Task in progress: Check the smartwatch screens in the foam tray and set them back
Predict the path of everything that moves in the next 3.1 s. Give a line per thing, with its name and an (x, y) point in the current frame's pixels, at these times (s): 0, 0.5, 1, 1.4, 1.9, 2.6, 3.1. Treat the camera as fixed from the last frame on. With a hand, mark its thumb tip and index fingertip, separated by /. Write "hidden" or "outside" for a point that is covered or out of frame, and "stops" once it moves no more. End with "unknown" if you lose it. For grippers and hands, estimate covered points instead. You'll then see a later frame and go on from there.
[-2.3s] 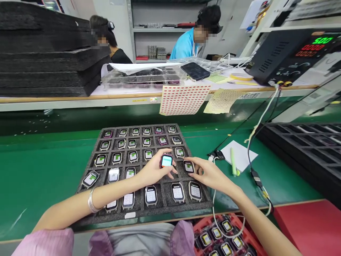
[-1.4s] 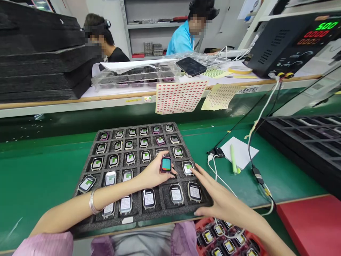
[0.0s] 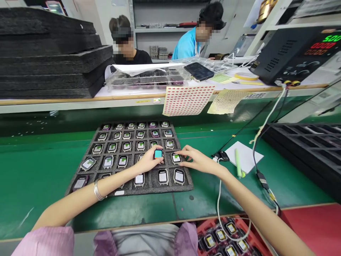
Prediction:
silver smartwatch: (163, 176) (163, 176) (163, 176) (164, 176) (142, 146) (131, 142) (127, 143)
silver smartwatch: (179, 176) (179, 176) (179, 176) (177, 174) (174, 139) (158, 139) (156, 141)
left hand: (163, 158)/(163, 149) (162, 162)/(164, 150) (163, 179)/(164, 170) (161, 183)/(164, 175) (148, 159)/(144, 141) (135, 148)/(137, 129) (127, 139)/(133, 126)
right hand: (179, 163)/(174, 153) (175, 163)/(172, 153) (182, 182)/(180, 174) (178, 180)/(176, 170) (169, 148)/(169, 128) (157, 133)/(153, 124) (157, 137)/(152, 123)

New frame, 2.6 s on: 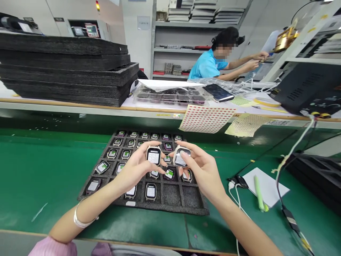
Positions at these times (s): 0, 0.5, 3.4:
silver smartwatch: (153, 156) (151, 156) (126, 169)
silver smartwatch: (182, 156) (180, 159) (171, 160)
left hand: (159, 163)/(161, 144) (153, 153)/(158, 141) (129, 176)/(131, 139)
right hand: (182, 151)/(177, 141) (182, 155)/(176, 140) (172, 164)/(169, 145)

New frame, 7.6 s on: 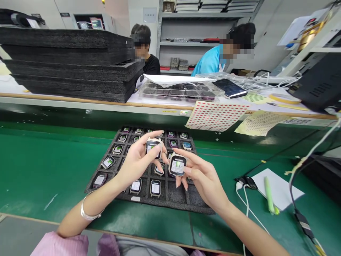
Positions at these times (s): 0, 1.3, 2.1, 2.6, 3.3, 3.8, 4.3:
silver smartwatch: (154, 149) (168, 165) (176, 188) stops
silver smartwatch: (177, 165) (195, 188) (196, 194) (193, 188) stops
silver smartwatch: (136, 186) (136, 186) (136, 186) (136, 186) (144, 173) (149, 157) (146, 151)
silver smartwatch: (155, 188) (155, 188) (155, 188) (155, 188) (158, 185) (170, 149) (171, 152)
left hand: (162, 146)/(164, 131) (180, 178)/(172, 145) (162, 202)/(167, 179) (134, 189)/(138, 181) (143, 180)/(147, 166) (152, 168)/(152, 146) (146, 159)/(155, 144)
right hand: (182, 166)/(174, 150) (190, 195)/(186, 172) (188, 208)/(187, 190) (190, 204)/(184, 185) (158, 194)/(156, 180) (168, 160)/(168, 139) (171, 155)/(169, 140)

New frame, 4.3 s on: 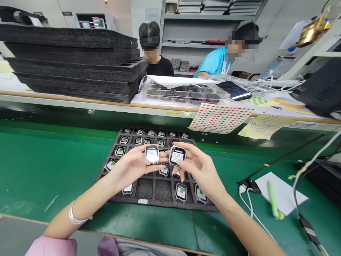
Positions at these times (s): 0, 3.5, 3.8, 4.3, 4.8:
silver smartwatch: (152, 154) hidden (159, 166) (160, 162) (157, 158)
silver smartwatch: (177, 156) (180, 154) (176, 159) (182, 163) (181, 159)
right hand: (177, 159)/(175, 143) (180, 158)/(178, 138) (177, 168)/(174, 145) (180, 160)/(176, 150) (179, 166)/(175, 146)

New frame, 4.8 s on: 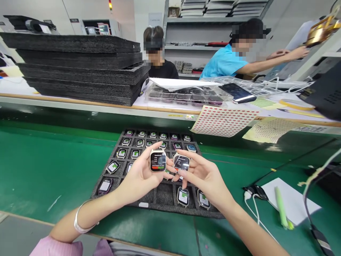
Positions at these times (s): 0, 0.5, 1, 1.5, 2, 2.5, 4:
silver smartwatch: (158, 161) (157, 161) (156, 158) (149, 172) (144, 190) stops
silver smartwatch: (182, 163) (184, 167) (180, 167) (167, 181) (160, 193) hidden (166, 193)
purple smartwatch: (105, 186) (105, 186) (105, 186) (105, 186) (105, 186) (100, 181) (149, 152)
silver smartwatch: hidden hidden hidden hidden hidden (125, 184) (176, 155)
left hand: (169, 169)/(163, 141) (168, 165)/(166, 145) (169, 167)/(165, 143) (157, 186)/(153, 156) (134, 193)/(138, 184) (98, 187)/(105, 175) (153, 157)/(155, 144)
right hand: (180, 170)/(176, 149) (185, 162)/(178, 153) (180, 173)/(176, 150) (167, 191)/(162, 170) (151, 192)/(146, 182) (125, 192)/(125, 183) (175, 152)/(173, 144)

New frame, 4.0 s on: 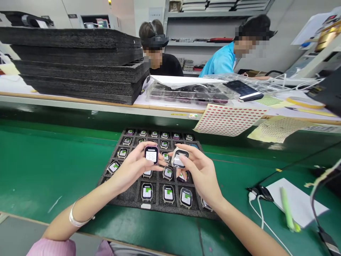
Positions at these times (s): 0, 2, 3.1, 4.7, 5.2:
purple smartwatch: (151, 154) hidden (97, 187) hidden hidden
silver smartwatch: (180, 158) hidden (187, 173) (174, 184) (175, 182)

